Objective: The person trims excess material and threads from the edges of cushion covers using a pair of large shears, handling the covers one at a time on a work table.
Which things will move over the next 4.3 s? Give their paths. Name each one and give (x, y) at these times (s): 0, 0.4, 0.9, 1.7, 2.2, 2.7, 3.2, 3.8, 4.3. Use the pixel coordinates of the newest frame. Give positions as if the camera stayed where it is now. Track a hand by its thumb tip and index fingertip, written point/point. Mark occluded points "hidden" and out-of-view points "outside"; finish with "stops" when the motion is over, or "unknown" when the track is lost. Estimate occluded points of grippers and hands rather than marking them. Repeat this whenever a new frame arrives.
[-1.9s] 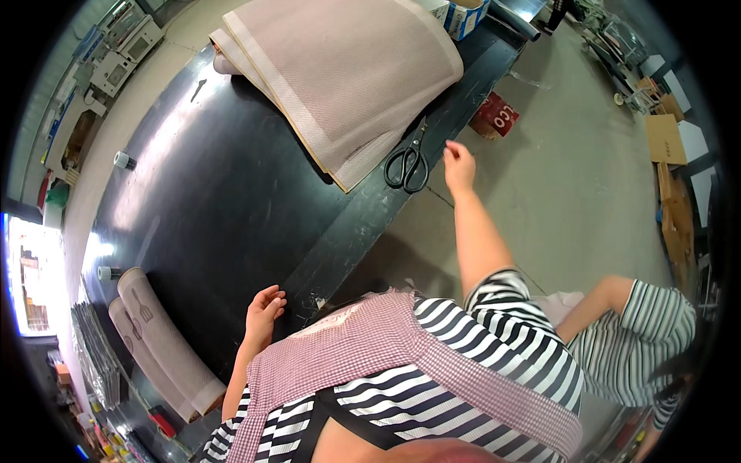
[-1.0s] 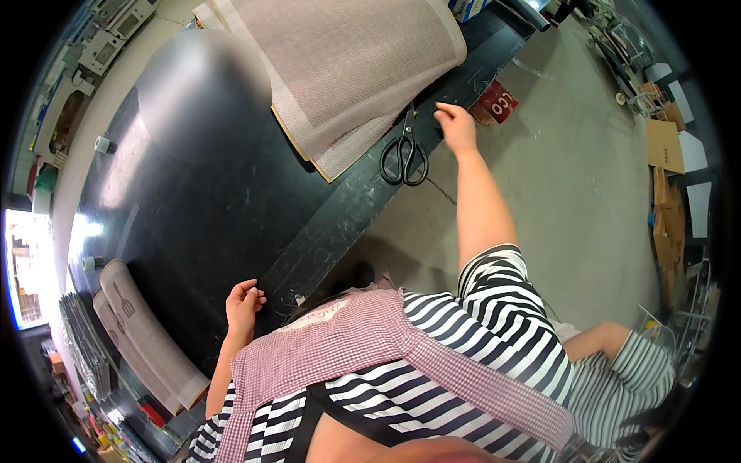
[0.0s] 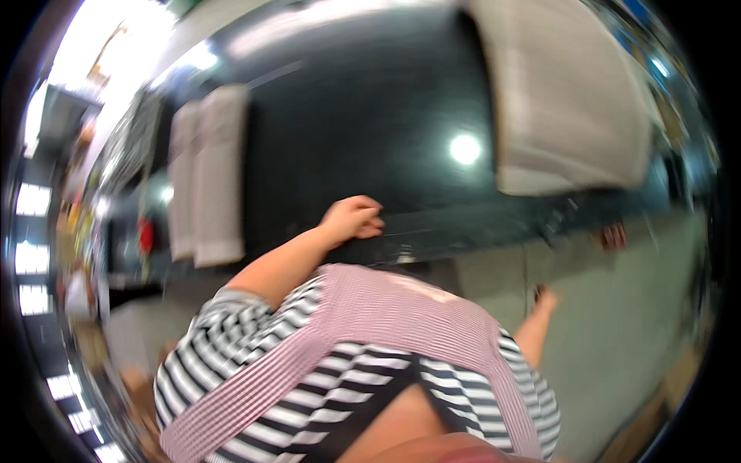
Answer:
beige cushion cover with orange backing: (221, 174) (221, 174) (254, 169) (318, 154) (279, 156) (278, 174) (332, 189) (312, 188) (225, 124)
left hand: (375, 209)/(380, 209) (288, 181)/(290, 167) (248, 212)/(256, 192) (277, 176)/(283, 162) (291, 184)/(283, 148) (272, 205)/(281, 175) (203, 151)/(203, 126) (222, 163)/(214, 137) (117, 169)/(104, 135)
right hand: (553, 284)/(540, 282) (555, 292)/(559, 289) (244, 233)/(236, 216) (362, 183)/(369, 174) (280, 208)/(320, 167) (319, 193)/(319, 189) (419, 264)/(423, 253) (428, 295)/(435, 283) (528, 178)/(531, 158)

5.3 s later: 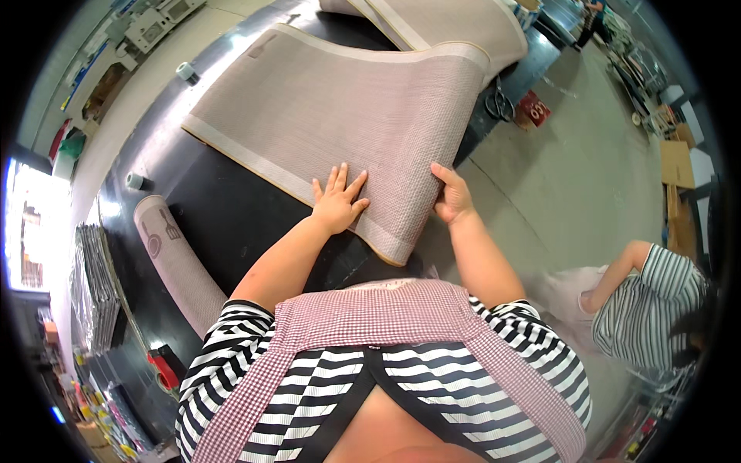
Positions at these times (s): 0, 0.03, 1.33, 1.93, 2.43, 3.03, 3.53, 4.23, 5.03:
beige cushion cover with orange backing: (347, 130) (351, 130) (357, 141) (341, 128) (341, 131) (330, 121) (322, 129) (366, 144) (326, 126)
left hand: (368, 198)/(365, 173) (370, 202)/(367, 176) (217, 107)/(209, 113) (406, 200)/(407, 172) (404, 210)/(403, 180) (417, 247)/(427, 231) (357, 237)/(375, 215) (401, 264)/(401, 237) (408, 243)/(407, 216)
right hand: (446, 156)/(427, 148) (450, 165)/(435, 155) (464, 169)/(478, 167) (453, 143)/(443, 137) (460, 148)/(474, 138) (464, 141)/(465, 134) (435, 95)/(436, 89) (461, 124)/(478, 105) (429, 125)/(430, 116)

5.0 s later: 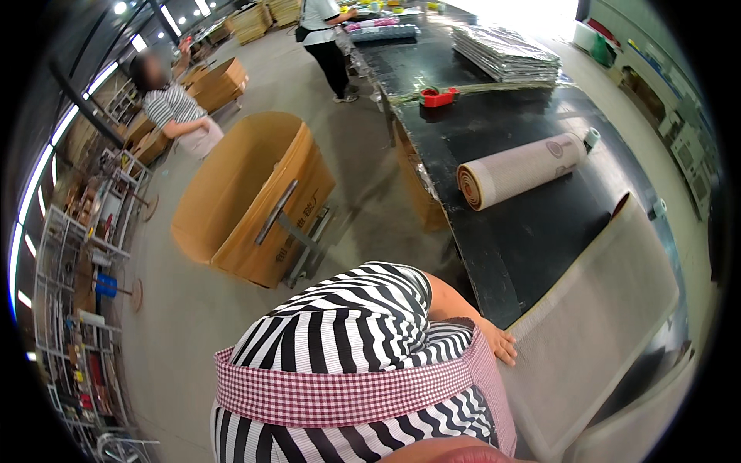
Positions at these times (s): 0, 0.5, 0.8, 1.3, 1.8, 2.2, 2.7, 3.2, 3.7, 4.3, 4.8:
large black shears: hidden hidden hidden (525, 459) (468, 442) (479, 389) (456, 381) (449, 355) (452, 357) (451, 358) (455, 363)
beige cushion cover with orange backing: (591, 330) (590, 329) (593, 327) (588, 324) (576, 342) (583, 335) (575, 331) (561, 338) (562, 340) (562, 346) (562, 350)
left hand: (472, 367)/(498, 375) (482, 358)/(491, 363) (486, 357)/(494, 356) (486, 341)/(490, 343) (479, 348)/(484, 353) (469, 343)/(474, 348) (483, 360)/(477, 358) (471, 372)/(466, 369) stops
right hand: (548, 419)/(553, 423) (547, 401)/(548, 404) (547, 412)/(546, 414) outside/(545, 456) (462, 427)/(464, 438) (480, 368)/(477, 387) (458, 369)/(457, 376) (453, 342)/(450, 349) (454, 343)/(452, 348) (455, 345)/(453, 346) (457, 351)/(456, 347)

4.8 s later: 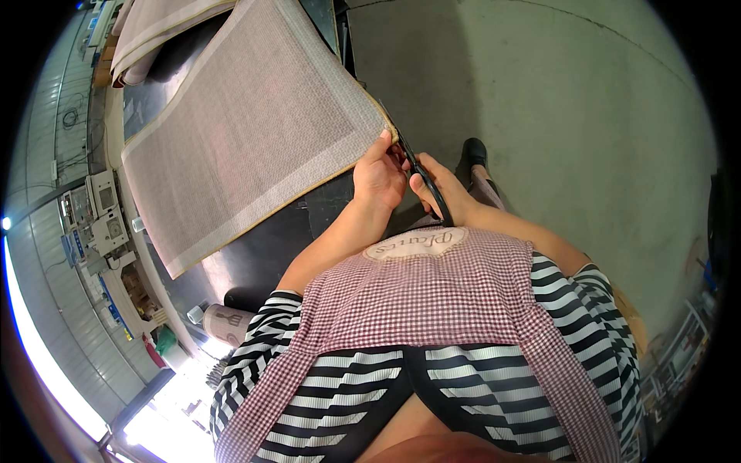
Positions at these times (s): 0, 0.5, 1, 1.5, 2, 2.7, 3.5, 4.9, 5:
large black shears: (413, 161) (411, 160) (412, 160) (414, 156) (411, 153) (410, 156) (403, 146) (450, 87) (450, 94)
beige cushion cover with orange backing: (255, 137) (255, 136) (256, 135) (256, 133) (254, 131) (257, 130) (250, 127) (272, 70) (272, 73)
left hand: (385, 131)/(392, 135) (380, 132)/(391, 135) (381, 135)/(392, 137) (378, 135)/(393, 135) (377, 138)/(393, 137) (378, 140)/(394, 138) (377, 145)/(393, 148) (390, 71)/(364, 44) (389, 72)/(363, 47)
right hand: (408, 178)/(406, 173) (407, 173)/(400, 161) (407, 175)/(401, 167) (411, 168)/(404, 167) (420, 159)/(395, 160) (402, 168)/(398, 161) (408, 150)/(396, 161) (451, 109)/(443, 94) (441, 125)/(446, 86)

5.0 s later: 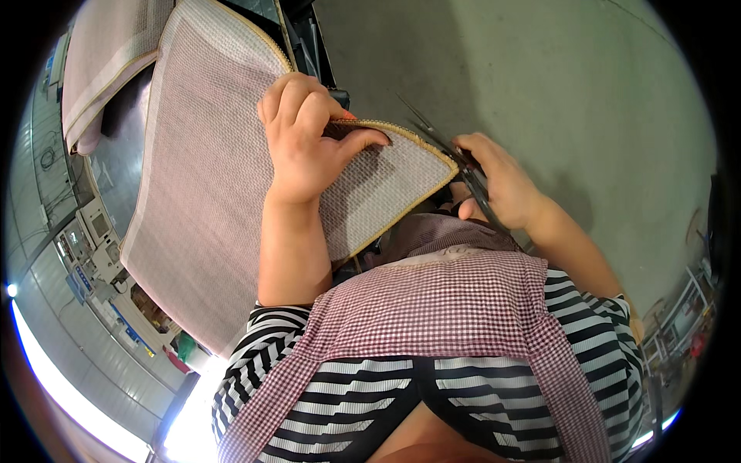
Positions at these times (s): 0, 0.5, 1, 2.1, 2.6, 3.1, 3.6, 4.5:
large black shears: (463, 167) (458, 156) (468, 161) (439, 136) (450, 143) (448, 135) (433, 127) (431, 137)
beige cushion cover with orange backing: (226, 185) (223, 186) (223, 181) (221, 185) (222, 185) (222, 187) (218, 180) (214, 172)
left hand: (381, 141)/(340, 114) (376, 130)/(335, 115) (382, 137)/(338, 116) (375, 126)/(327, 93) (378, 129)/(323, 94) (383, 131)/(324, 90) (376, 126)/(326, 86) (359, 134)/(280, 60)
right hand: (452, 220)/(455, 145) (453, 210)/(466, 142) (463, 214)/(480, 153) (437, 190)/(450, 121) (444, 202)/(464, 130) (446, 192)/(462, 124) (442, 172)/(451, 113) (419, 173)/(436, 107)

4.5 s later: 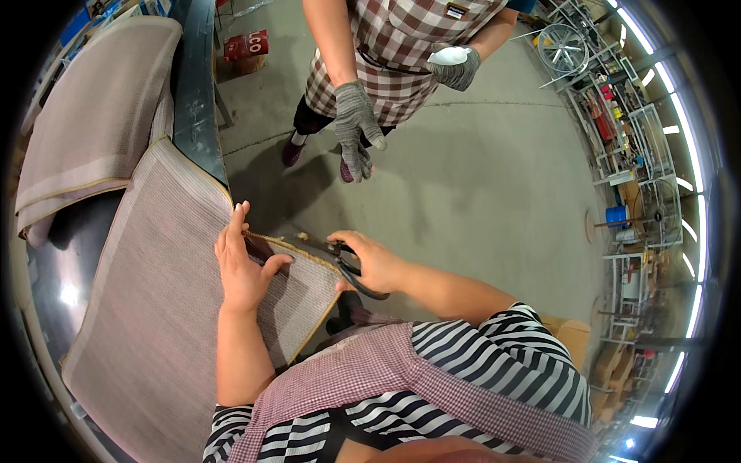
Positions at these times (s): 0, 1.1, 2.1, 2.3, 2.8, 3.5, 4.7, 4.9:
large black shears: (336, 255) (492, 228) (568, 166) (569, 167) (562, 174) (565, 202) (524, 209) (547, 151)
beige cushion cover with orange backing: (174, 295) (161, 327) stops
small white plastic bottle: (449, 56) (449, 56) (552, 137) (554, 140) (543, 173) (549, 156) (453, 48) (425, 41)
left hand: (289, 261)/(241, 206) (445, 116)/(454, 73) (563, 151)/(543, 128) (564, 153)/(545, 135) (555, 154)/(539, 151) (550, 168)/(544, 155) (462, 56)/(460, 23) (442, 52)/(429, 20)
right hand: (333, 281)/(335, 234) (491, 249)/(481, 212) (557, 194)/(577, 154) (559, 193)/(580, 155) (558, 208)/(567, 168) (556, 223)/(563, 196) (519, 225)/(525, 198) (542, 174)/(562, 145)

